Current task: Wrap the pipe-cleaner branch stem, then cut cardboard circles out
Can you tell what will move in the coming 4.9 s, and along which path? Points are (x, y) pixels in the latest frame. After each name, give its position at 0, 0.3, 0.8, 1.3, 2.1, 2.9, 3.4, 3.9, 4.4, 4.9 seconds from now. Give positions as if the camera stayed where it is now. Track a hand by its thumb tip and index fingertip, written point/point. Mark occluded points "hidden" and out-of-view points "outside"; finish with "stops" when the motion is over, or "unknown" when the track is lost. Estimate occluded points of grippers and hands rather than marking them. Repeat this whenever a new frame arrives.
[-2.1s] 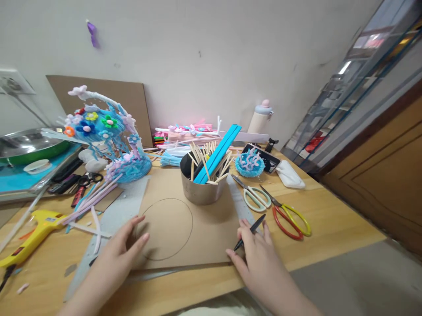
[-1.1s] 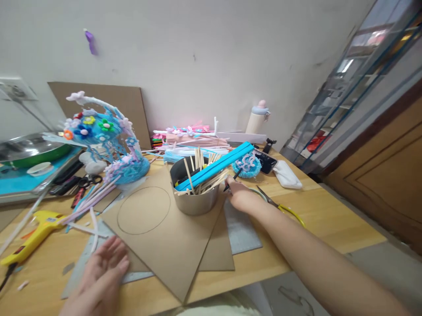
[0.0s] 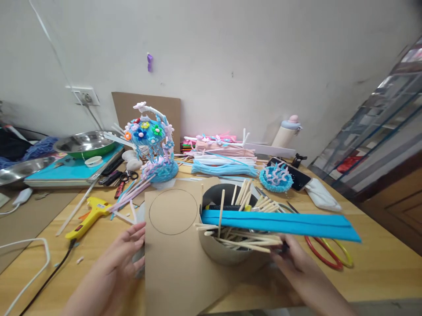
cardboard sheet with drawn circles: (194, 241) (203, 231) (209, 218) (198, 224) stops
black pen: (284, 249) (308, 277) hidden hidden (303, 227) (226, 155) (198, 188) (201, 190) (199, 194) (198, 200)
left hand: (146, 236)/(146, 221) (172, 199)/(173, 194) (199, 226)/(198, 197) (219, 250)/(208, 218) (192, 251)/(196, 228) (204, 257)/(214, 248) (201, 247)/(201, 238) (218, 260)/(203, 222) (221, 265)/(203, 221) (214, 274)/(224, 261)
right hand: (272, 249)/(272, 247) (289, 278)/(281, 264) (271, 254)/(277, 245) (265, 244)/(276, 239) (290, 230)/(291, 231) (223, 153)/(225, 156) (198, 186)/(199, 191) (199, 188)/(202, 192) (198, 192)/(201, 195) (197, 194)/(200, 201)

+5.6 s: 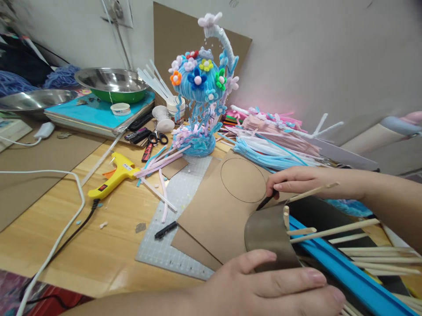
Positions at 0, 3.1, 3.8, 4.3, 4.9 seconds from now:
black pen: (266, 201) hidden outside outside outside
left hand: outside (293, 308)/outside (296, 315)/outside (288, 310)/outside (285, 307)/outside

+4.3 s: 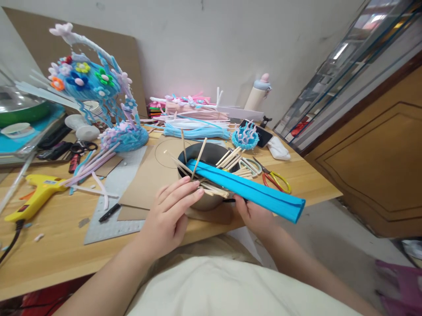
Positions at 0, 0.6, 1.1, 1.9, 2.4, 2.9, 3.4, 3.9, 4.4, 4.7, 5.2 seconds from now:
black pen: (234, 201) (237, 202) (198, 214) (194, 214) (188, 212) (189, 211) (190, 214) (179, 204) (168, 176) (171, 164) (186, 151)
left hand: (181, 210)/(204, 195) (181, 210)/(204, 194) (180, 210)/(204, 193) (184, 217)/(193, 215) (184, 216)/(191, 213) (184, 215)/(193, 209) (183, 218)/(193, 210) (179, 208)/(185, 208) (171, 182)/(177, 180) (174, 169)/(179, 168) (187, 159)/(191, 157)
right hand: (235, 196)/(233, 193) (231, 201)/(228, 197) (189, 216)/(188, 208) (184, 216)/(185, 212) (285, 176)/(276, 159) (194, 193)/(211, 161) (188, 197)/(203, 164) (185, 197)/(204, 167) (186, 197)/(203, 167) (187, 197)/(203, 168) (195, 199)/(196, 164)

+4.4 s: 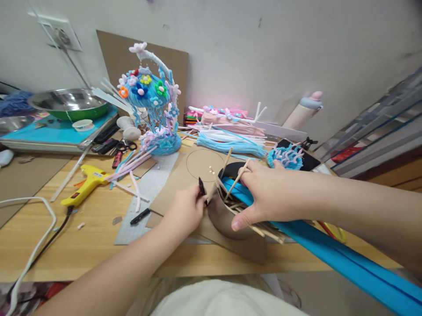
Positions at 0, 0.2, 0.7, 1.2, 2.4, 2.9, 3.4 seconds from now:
black pen: (202, 190) (206, 177) (221, 164) (207, 174) (208, 217) (206, 176) (223, 163)
left hand: (205, 197)/(211, 196) (209, 183)/(214, 182) (221, 173)/(225, 171) (209, 181)/(213, 182) (213, 224)/(218, 225) (210, 184)/(216, 182) (223, 178)/(223, 179)
right hand: (231, 225)/(244, 189) (232, 225)/(244, 190) (235, 226)/(234, 182) (230, 224)/(237, 185) (232, 225)/(241, 182) (233, 225)/(242, 184) (263, 161)/(260, 163)

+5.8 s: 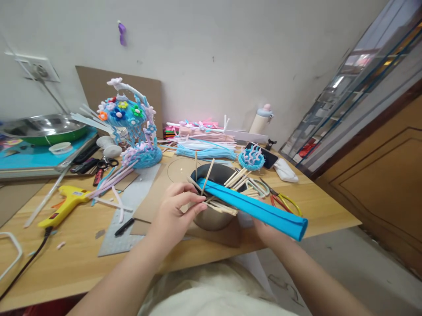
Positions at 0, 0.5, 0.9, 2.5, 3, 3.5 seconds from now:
black pen: hidden (222, 241) (198, 238) hidden hidden (216, 271)
black pen cap: (125, 226) (125, 226) (125, 226) (131, 226) (170, 265) (179, 276)
left hand: (205, 205)/(206, 202) (204, 205)/(206, 202) (203, 205)/(205, 202) (134, 228)/(132, 225) (169, 269)/(167, 269) (177, 281)/(167, 289)
right hand: (246, 208)/(242, 204) (224, 241)/(217, 242) (200, 239)/(197, 243) unknown

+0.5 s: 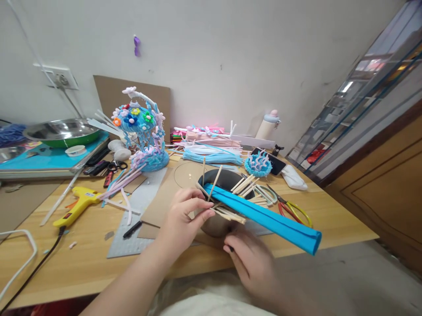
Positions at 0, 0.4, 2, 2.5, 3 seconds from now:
black pen: (230, 248) (206, 243) hidden hidden (227, 279)
black pen cap: (133, 230) (133, 230) (140, 228) (180, 270) (190, 282)
left hand: (213, 211)/(214, 208) (211, 210)/(213, 207) (143, 230)/(142, 227) (180, 274)/(178, 274) (188, 286)/(179, 294)
right hand: (232, 248)/(225, 249) (209, 245)/(205, 249) unknown

